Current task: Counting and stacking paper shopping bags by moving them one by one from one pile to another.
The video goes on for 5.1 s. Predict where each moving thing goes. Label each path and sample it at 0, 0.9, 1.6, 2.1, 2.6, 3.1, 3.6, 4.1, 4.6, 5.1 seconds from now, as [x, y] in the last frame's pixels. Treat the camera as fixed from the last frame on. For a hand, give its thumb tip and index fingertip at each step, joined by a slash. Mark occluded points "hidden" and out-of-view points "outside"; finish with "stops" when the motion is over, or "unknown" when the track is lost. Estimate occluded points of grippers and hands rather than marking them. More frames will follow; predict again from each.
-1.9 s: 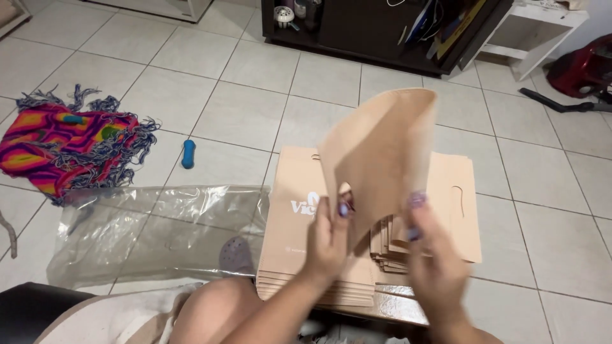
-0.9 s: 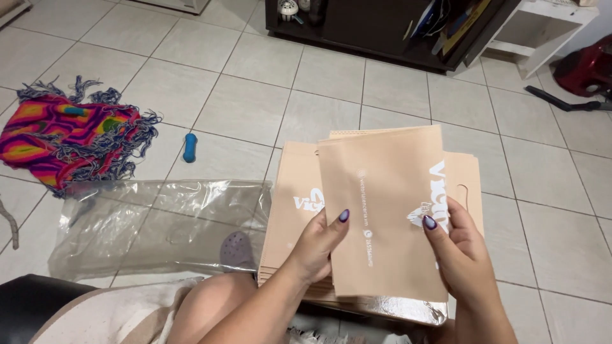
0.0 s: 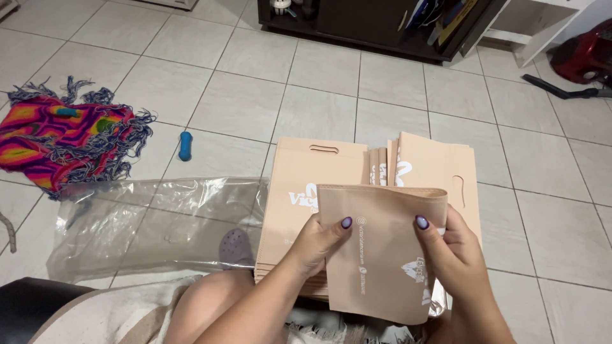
tan Victoria shopping bag: [381, 250] [349, 207] [454, 182] [436, 189] [456, 186] stops
tan Victoria shopping bag: [304, 186] [304, 186] [304, 186] [304, 186] [304, 186] [312, 198] [300, 193] [385, 165] [356, 202] [407, 269]
left hand: [349, 222]/[359, 210] [312, 182]/[319, 173] [315, 180]/[331, 185] [261, 157]/[273, 155] [252, 151]/[263, 152] [254, 153]/[267, 154] [178, 157]/[184, 152] [301, 173]/[312, 174] [332, 232]/[322, 207] [373, 259]/[375, 227]
right hand: [422, 220]/[414, 202] [387, 245]/[387, 236] [467, 194]/[494, 177] [471, 194]/[475, 183] [326, 265]/[320, 246] [332, 259]/[324, 243] [373, 240]/[358, 228] [473, 226]/[472, 205] [349, 288]/[342, 244] [452, 273]/[443, 242]

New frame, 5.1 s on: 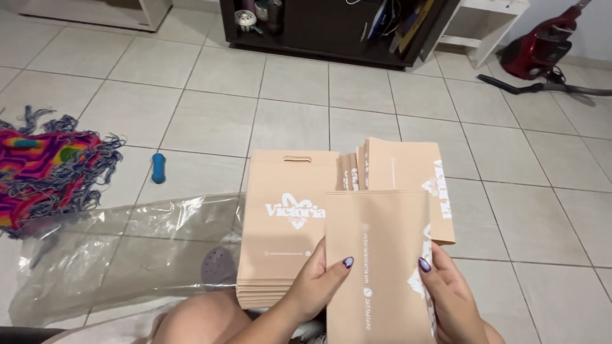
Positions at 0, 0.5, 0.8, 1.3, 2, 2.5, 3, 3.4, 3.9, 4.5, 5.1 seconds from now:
tan Victoria shopping bag: [380, 266] [388, 281] [357, 252] [336, 215] [454, 179] [415, 190] [411, 187] stops
tan Victoria shopping bag: [290, 214] [290, 214] [290, 214] [290, 214] [290, 214] [290, 214] [290, 214] [290, 214] [290, 214] [271, 211] [370, 186]
left hand: [349, 260]/[348, 229] [359, 263]/[363, 247] [334, 239]/[332, 223] [304, 225]/[303, 212] [312, 213]/[321, 208] [277, 183]/[284, 182] [238, 168]/[243, 166] [233, 171]/[237, 167] [238, 172]/[244, 170] [206, 166]/[207, 164] [262, 185]/[264, 168]
right hand: [422, 265]/[413, 237] [411, 268]/[426, 243] [392, 282]/[391, 257] [357, 293]/[358, 258] [467, 131]/[471, 120] [429, 149]/[439, 132] [322, 266]/[310, 239] [304, 281]/[296, 259] [304, 286]/[296, 259] [302, 269]/[296, 265] [454, 195]/[448, 192]

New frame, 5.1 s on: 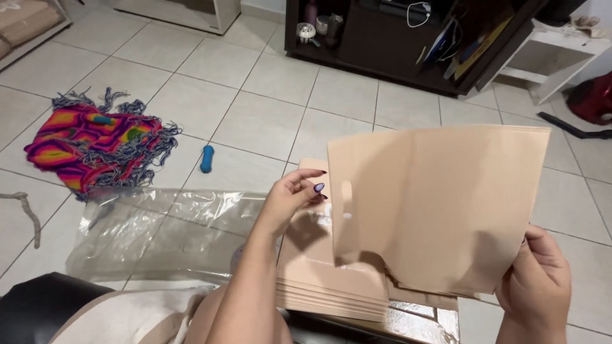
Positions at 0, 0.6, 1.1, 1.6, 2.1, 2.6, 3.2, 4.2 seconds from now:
tan Victoria shopping bag: [430, 208] [476, 249] [463, 213] [389, 224] [402, 242] [408, 258] [487, 206] [467, 211]
left hand: [318, 189]/[320, 174] [363, 212]/[361, 214] [334, 193]/[342, 186] [338, 241]/[363, 218] [358, 232]/[362, 215] [368, 242]/[351, 247] [359, 232]/[362, 229] [445, 274]/[423, 224]
right hand: [515, 233]/[509, 229] [523, 320]/[526, 309] [577, 281]/[585, 281] [342, 287]/[363, 265] [423, 259]/[431, 220] [457, 236]/[450, 222] [512, 206]/[526, 188] [498, 216]/[497, 198]

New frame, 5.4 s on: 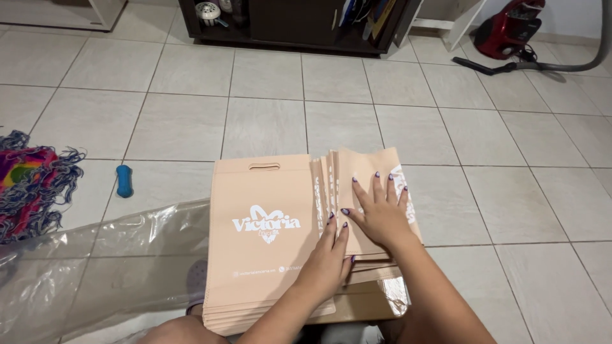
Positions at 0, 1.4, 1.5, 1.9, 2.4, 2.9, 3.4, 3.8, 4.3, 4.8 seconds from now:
tan Victoria shopping bag: [265, 229] [265, 229] [265, 229] [260, 227] [234, 220] [324, 174] [306, 209] [322, 232] [320, 242] [329, 261]
left hand: [351, 257]/[345, 228] [225, 191]/[232, 176] [219, 191]/[225, 176] [190, 182]/[202, 172] [106, 200]/[111, 191] [209, 193]/[212, 175] [282, 258]/[289, 222] [277, 242]/[293, 223] [293, 239]/[303, 226] [293, 239]/[302, 226]
right hand: [345, 209]/[355, 181] [275, 303]/[267, 275] [276, 303]/[268, 276] [280, 286]/[267, 279] [299, 266]/[284, 257] [423, 207]/[420, 204] [290, 275]/[295, 270] [356, 222]/[378, 171] [339, 230]/[355, 182] [352, 222]/[351, 194]

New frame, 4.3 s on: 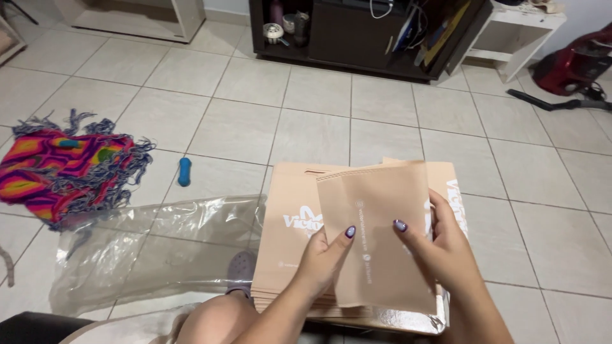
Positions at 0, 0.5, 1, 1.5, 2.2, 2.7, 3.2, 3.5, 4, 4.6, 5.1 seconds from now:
tan Victoria shopping bag: [378, 234] [384, 253] [379, 256] [364, 250] [361, 245] [356, 240] [360, 241] [362, 239] [352, 228] [343, 220] [341, 216]
left hand: [352, 230]/[358, 222] [351, 230]/[357, 222] [341, 239]/[352, 250] [338, 246]/[345, 263] [332, 239]/[327, 263] [324, 231]/[318, 255] [328, 230]/[320, 253] [326, 228]/[318, 253] [310, 215]/[319, 231] [305, 208]/[303, 231] [299, 206]/[299, 228]
right hand: [400, 223]/[414, 186] [411, 219]/[408, 197] [357, 252]/[363, 239] [348, 286]/[351, 283] [351, 305]/[348, 290] [343, 323]/[348, 313] [345, 318]/[348, 319] [340, 325]/[353, 327] [343, 328]/[326, 289] [340, 321]/[327, 264] outside/[335, 325]

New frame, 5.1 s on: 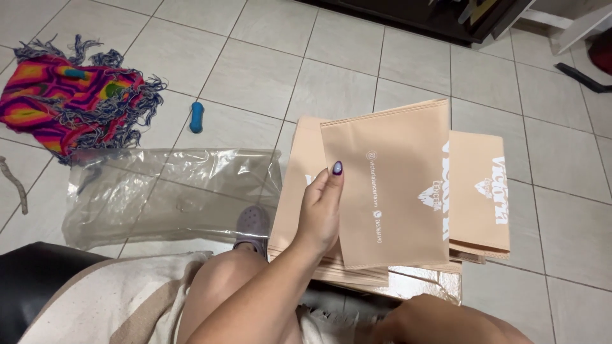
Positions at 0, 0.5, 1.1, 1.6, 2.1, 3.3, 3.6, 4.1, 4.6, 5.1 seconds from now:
tan Victoria shopping bag: [390, 186] [393, 192] [388, 184] [476, 186] [474, 188] [476, 191] [476, 191] [476, 191] [476, 191] hidden
tan Victoria shopping bag: [301, 174] [301, 174] [301, 174] [301, 174] [301, 174] [301, 174] [301, 174] [301, 174] [362, 184] [467, 163]
left hand: [337, 168]/[333, 193] [342, 171]/[338, 195] [336, 167]/[334, 190] [366, 175]/[381, 177] [361, 172]/[374, 177] [349, 148]/[348, 132] [317, 136]/[324, 122] [307, 131]/[316, 119] [237, 118]/[241, 106] [334, 139]/[337, 137]
right hand: [379, 328]/[359, 298] [383, 290]/[375, 226] [415, 325]/[420, 325] [498, 204]/[524, 167] [502, 190]/[522, 171] [371, 246]/[367, 222] [332, 258]/[330, 233] [347, 261]/[327, 239] [373, 239]/[360, 219] [525, 200]/[518, 184]

